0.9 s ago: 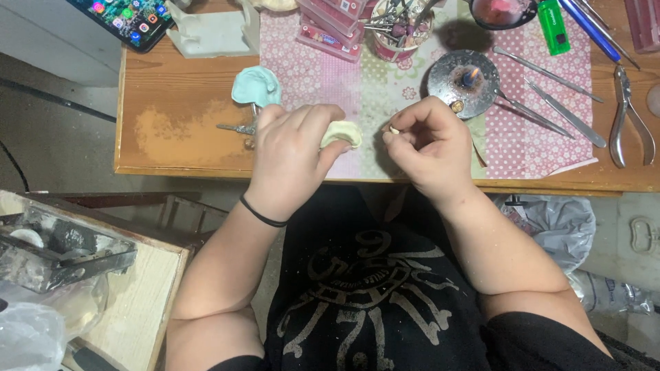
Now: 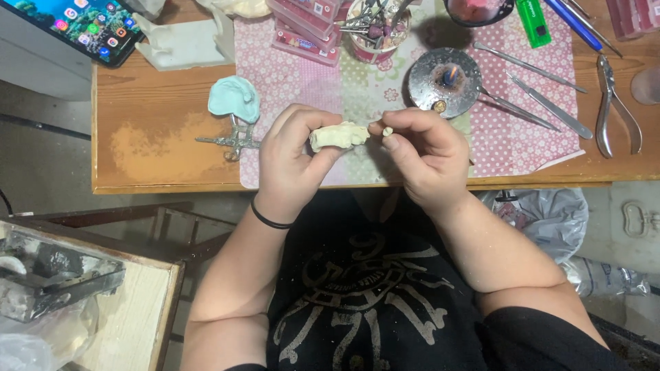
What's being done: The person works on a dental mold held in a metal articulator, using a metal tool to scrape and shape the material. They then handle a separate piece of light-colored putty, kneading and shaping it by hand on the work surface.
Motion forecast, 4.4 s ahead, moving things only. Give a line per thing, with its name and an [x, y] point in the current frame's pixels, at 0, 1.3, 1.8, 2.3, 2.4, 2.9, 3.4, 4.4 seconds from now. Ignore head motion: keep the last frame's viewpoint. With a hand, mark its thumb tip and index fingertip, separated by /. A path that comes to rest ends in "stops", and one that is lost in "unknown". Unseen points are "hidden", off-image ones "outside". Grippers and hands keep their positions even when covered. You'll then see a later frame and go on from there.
small plaster tooth piece: [388, 132] [353, 137] [357, 144] [356, 155] [355, 155] [356, 154] [350, 164] hidden
left hand: [346, 134]/[339, 120] [343, 136]/[325, 125] [343, 135]/[328, 126] [340, 129]/[330, 128] [339, 129]/[330, 129] [338, 128]/[332, 131] [341, 136]/[335, 135] [338, 146]/[334, 129]
right hand: [384, 138]/[388, 118] [338, 141]/[352, 130] [343, 147]/[355, 136] [350, 154]/[354, 150] [350, 155]/[353, 151] [352, 154]/[356, 146] [345, 166]/[384, 140] [348, 155]/[347, 146]

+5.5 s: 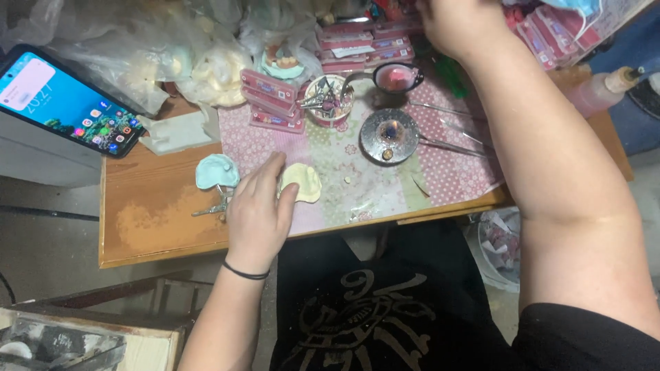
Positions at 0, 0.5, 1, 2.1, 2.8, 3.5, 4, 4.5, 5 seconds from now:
red glue box: hidden hidden hidden [353, 242] [337, 232] [318, 223] [324, 219] [322, 236] [316, 227]
left hand: [292, 184]/[282, 156] [275, 185]/[264, 158] [284, 215]/[266, 177] [353, 237]/[347, 195] [336, 233]/[336, 192] [321, 250]/[310, 193] [305, 224]/[303, 194] [319, 250]/[308, 211] [297, 219]/[297, 204]

